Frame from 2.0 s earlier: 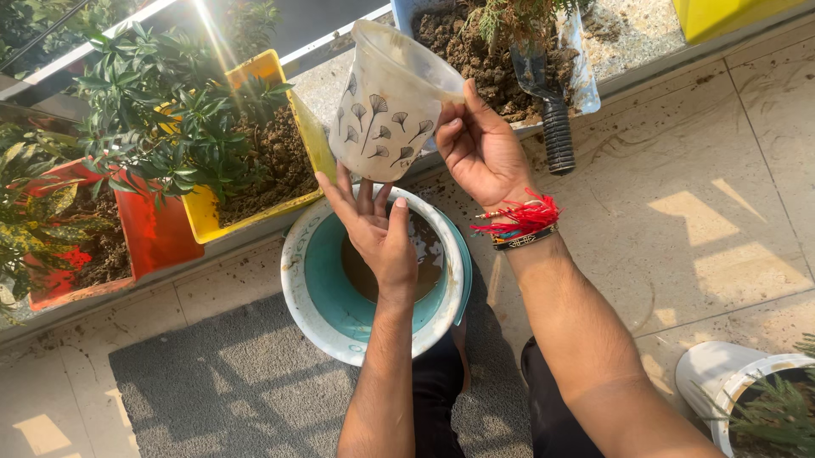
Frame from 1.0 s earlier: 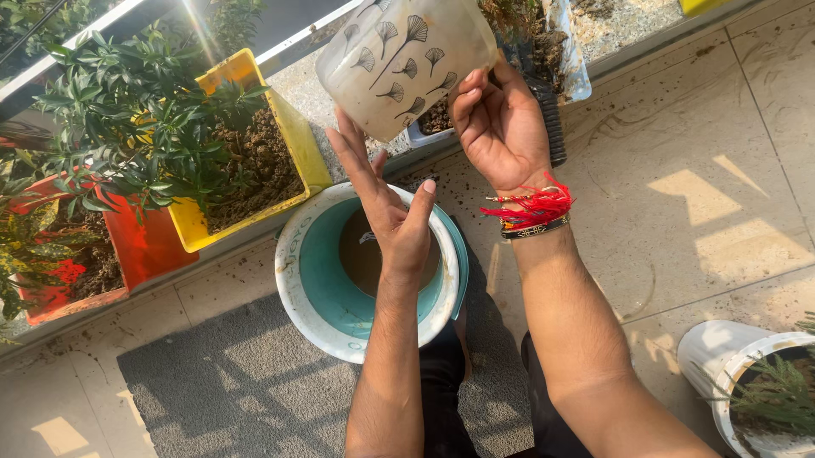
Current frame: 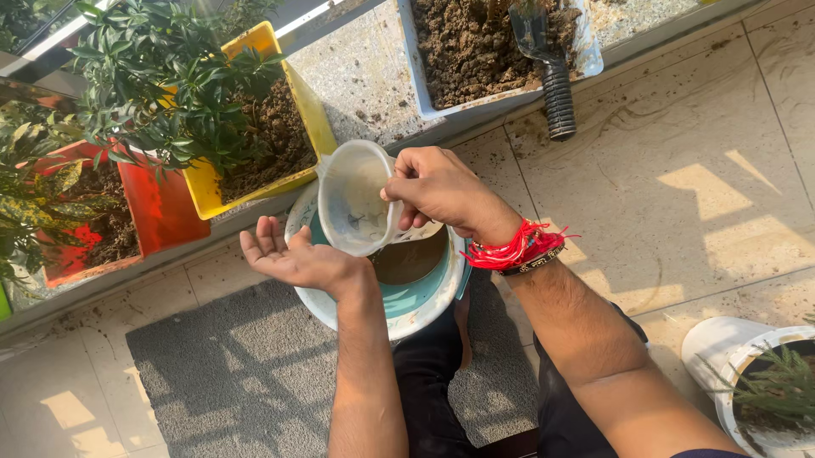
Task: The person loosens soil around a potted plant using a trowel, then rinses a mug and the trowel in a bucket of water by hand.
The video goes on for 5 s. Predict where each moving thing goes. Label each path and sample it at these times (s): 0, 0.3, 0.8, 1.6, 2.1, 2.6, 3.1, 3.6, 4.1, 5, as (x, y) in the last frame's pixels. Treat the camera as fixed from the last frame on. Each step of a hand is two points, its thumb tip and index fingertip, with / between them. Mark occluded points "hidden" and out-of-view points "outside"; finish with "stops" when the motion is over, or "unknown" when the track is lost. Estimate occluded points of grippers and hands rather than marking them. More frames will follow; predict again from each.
translucent plastic mug with leaf print: (367, 198) (357, 218) (400, 212) (359, 262) (361, 238) (356, 275) (168, 263) (104, 252) (30, 230) (55, 214)
teal bucket with white rim: (377, 252) (377, 252) (377, 252) (373, 253) (371, 247) (359, 264) (311, 299) stops
left hand: (303, 237)/(249, 230) (327, 226)/(274, 210) (364, 204)/(331, 177) (298, 251)/(288, 233) (315, 252)/(297, 242) (285, 268)/(276, 256) (233, 321)/(228, 302) (191, 305)/(159, 279) (209, 291)/(142, 278) (233, 284)/(157, 272)
right hand: (385, 189)/(399, 196) (378, 221)/(391, 224) (409, 242)/(405, 235) (380, 276)/(358, 262) (384, 246)/(381, 241) (378, 275)/(375, 260) (205, 270)/(213, 244) (104, 209)/(122, 190) (18, 177)/(63, 170) (54, 153)/(104, 158)

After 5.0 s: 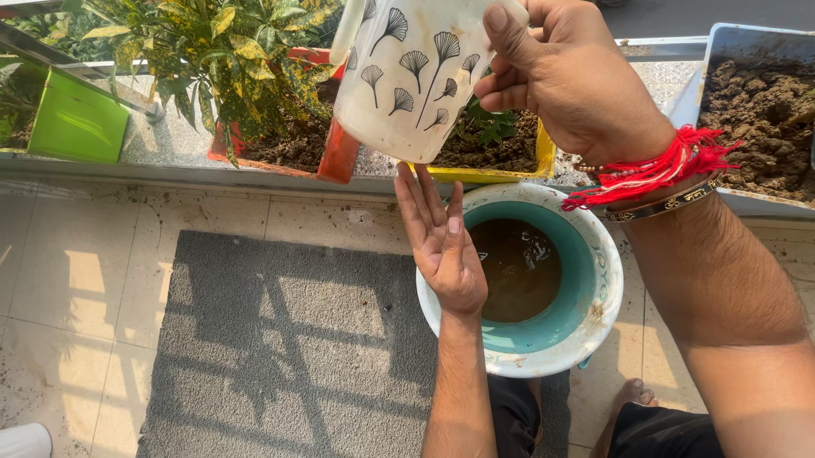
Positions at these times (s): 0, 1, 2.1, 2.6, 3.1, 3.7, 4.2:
translucent plastic mug with leaf print: (415, 71) (398, 77) (427, 78) (417, 88) (414, 94) (427, 98) (563, 244)
left hand: (459, 222)/(398, 173) (462, 223)/(401, 175) (460, 222)/(402, 175) (461, 223)/(405, 175) (462, 225)/(406, 178) (460, 226)/(404, 182) (471, 224)/(452, 187)
right hand: (500, 20)/(486, 50) (466, 21)/(461, 49) (522, 21)/(511, 47) (505, 32)/(492, 59) (498, 46)/(491, 71) (508, 54)/(502, 76) (607, 269)/(618, 258)

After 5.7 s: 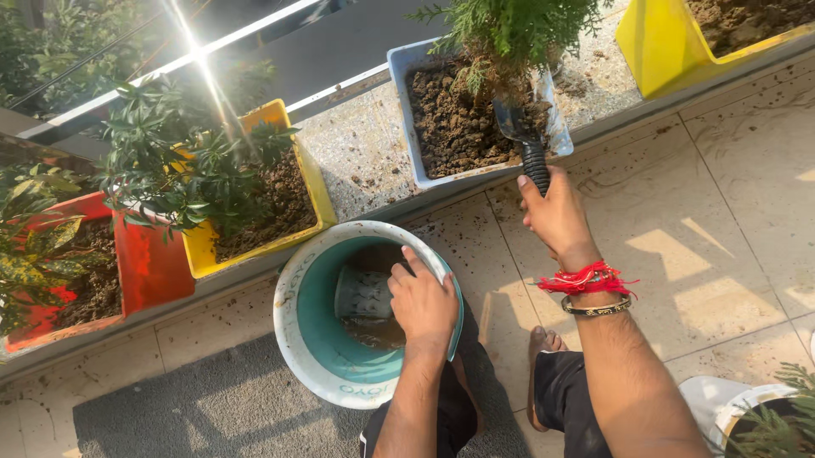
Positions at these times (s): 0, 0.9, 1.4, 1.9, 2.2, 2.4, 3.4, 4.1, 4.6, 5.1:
translucent plastic mug with leaf print: (364, 294) (383, 295) (403, 299) (494, 293) (522, 266) (535, 261) (585, 233) (616, 223) (611, 228) (603, 226)
teal bucket with white rim: (368, 314) (367, 305) (386, 305) (477, 277) (548, 259) (577, 256) (641, 225) (687, 190) stops
flat metal trowel with black ribbed handle: (527, 140) (572, 138) (575, 140) (588, 139) (601, 139) (657, 139) (715, 219) (727, 174) (712, 179) (706, 188)
left hand: (451, 275)/(403, 250) (440, 291)/(414, 264) (468, 305)/(442, 273) (590, 307)/(563, 270) (619, 321)/(610, 292) (585, 303)/(588, 281) (526, 254)/(526, 256) (580, 192)/(542, 180) (559, 201)/(528, 187) (550, 205)/(517, 190)
right hand: (522, 178)/(534, 174) (530, 213)/(547, 208) (530, 209)/(542, 210) (543, 209)/(553, 206) (553, 214)/(563, 214) (592, 202)/(598, 216) (666, 289)/(685, 286) (674, 253)/(697, 247) (660, 254)/(679, 250) (657, 255)/(677, 250)

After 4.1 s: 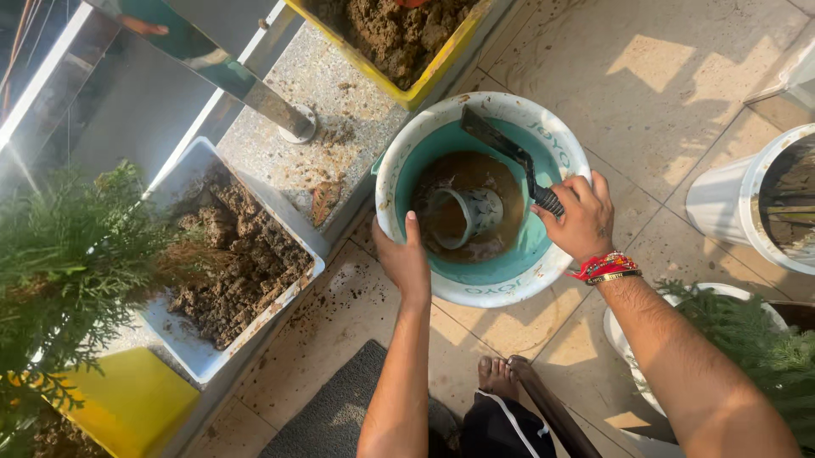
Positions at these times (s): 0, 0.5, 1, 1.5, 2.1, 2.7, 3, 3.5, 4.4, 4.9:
translucent plastic mug with leaf print: (463, 216) (480, 193) (481, 182) (488, 183) (519, 155) (545, 64) (543, 42) (561, 16) outside outside
teal bucket with white rim: (483, 200) (485, 193) (486, 199) (494, 198) (536, 156) (553, 57) (549, 38) (568, 28) outside outside
flat metal trowel with black ribbed handle: (514, 155) (498, 168) (495, 184) (499, 190) (520, 134) (529, 54) (522, 42) (542, 32) (537, 1) (537, 11)
left hand: (407, 216)/(369, 217) (401, 221)/(367, 220) (394, 234)/(357, 234) (401, 249)/(358, 253) (452, 227)/(416, 236) (490, 141)/(455, 162) (487, 139)/(452, 158) (502, 123)/(466, 146) (508, 93)/(459, 109) (522, 102)/(469, 115)
right hand: (535, 209)/(552, 194) (522, 220)/(538, 203) (517, 229)/(534, 208) (529, 238)/(547, 216) (573, 166)/(591, 147) (579, 74)/(592, 54) (574, 62)/(587, 43) (592, 42)/(609, 22) (590, 8)/outside (588, 16)/outside

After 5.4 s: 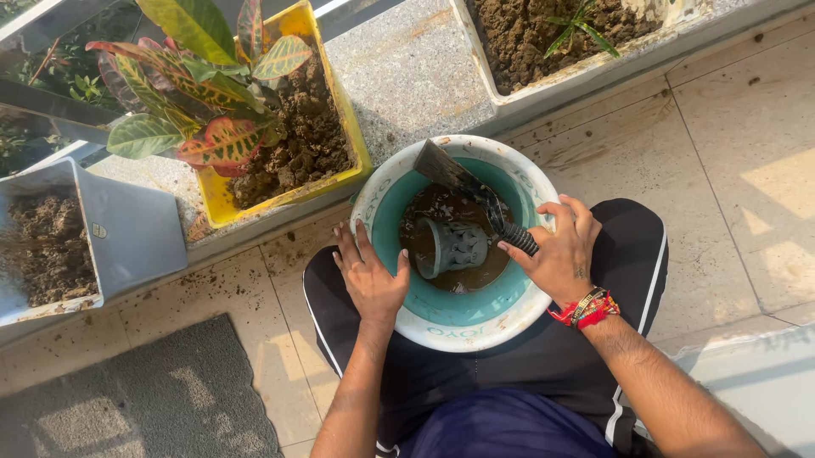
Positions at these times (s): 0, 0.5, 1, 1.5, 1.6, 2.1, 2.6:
translucent plastic mug with leaf print: (452, 247) (434, 228) stops
teal bucket with white rim: (457, 243) (447, 236) (424, 238) (422, 246) (447, 229) (460, 226) (463, 229)
flat metal trowel with black ribbed handle: (478, 196) (513, 187) (673, 90) (605, 31) (616, 15) (579, 20) (547, 49)
left hand: (403, 249)/(357, 218) (402, 238)/(361, 204) outside (437, 70)/(426, 48) (450, 72)/(439, 82) (455, 74)/(450, 99) (457, 75)/(452, 103)
right hand: (504, 247)/(532, 240) (532, 251)/(551, 235) (696, 163)/(751, 127) (607, 75)/(644, 27) (609, 68)/(665, 4) (598, 73)/(623, 2) (550, 103)/(567, 49)

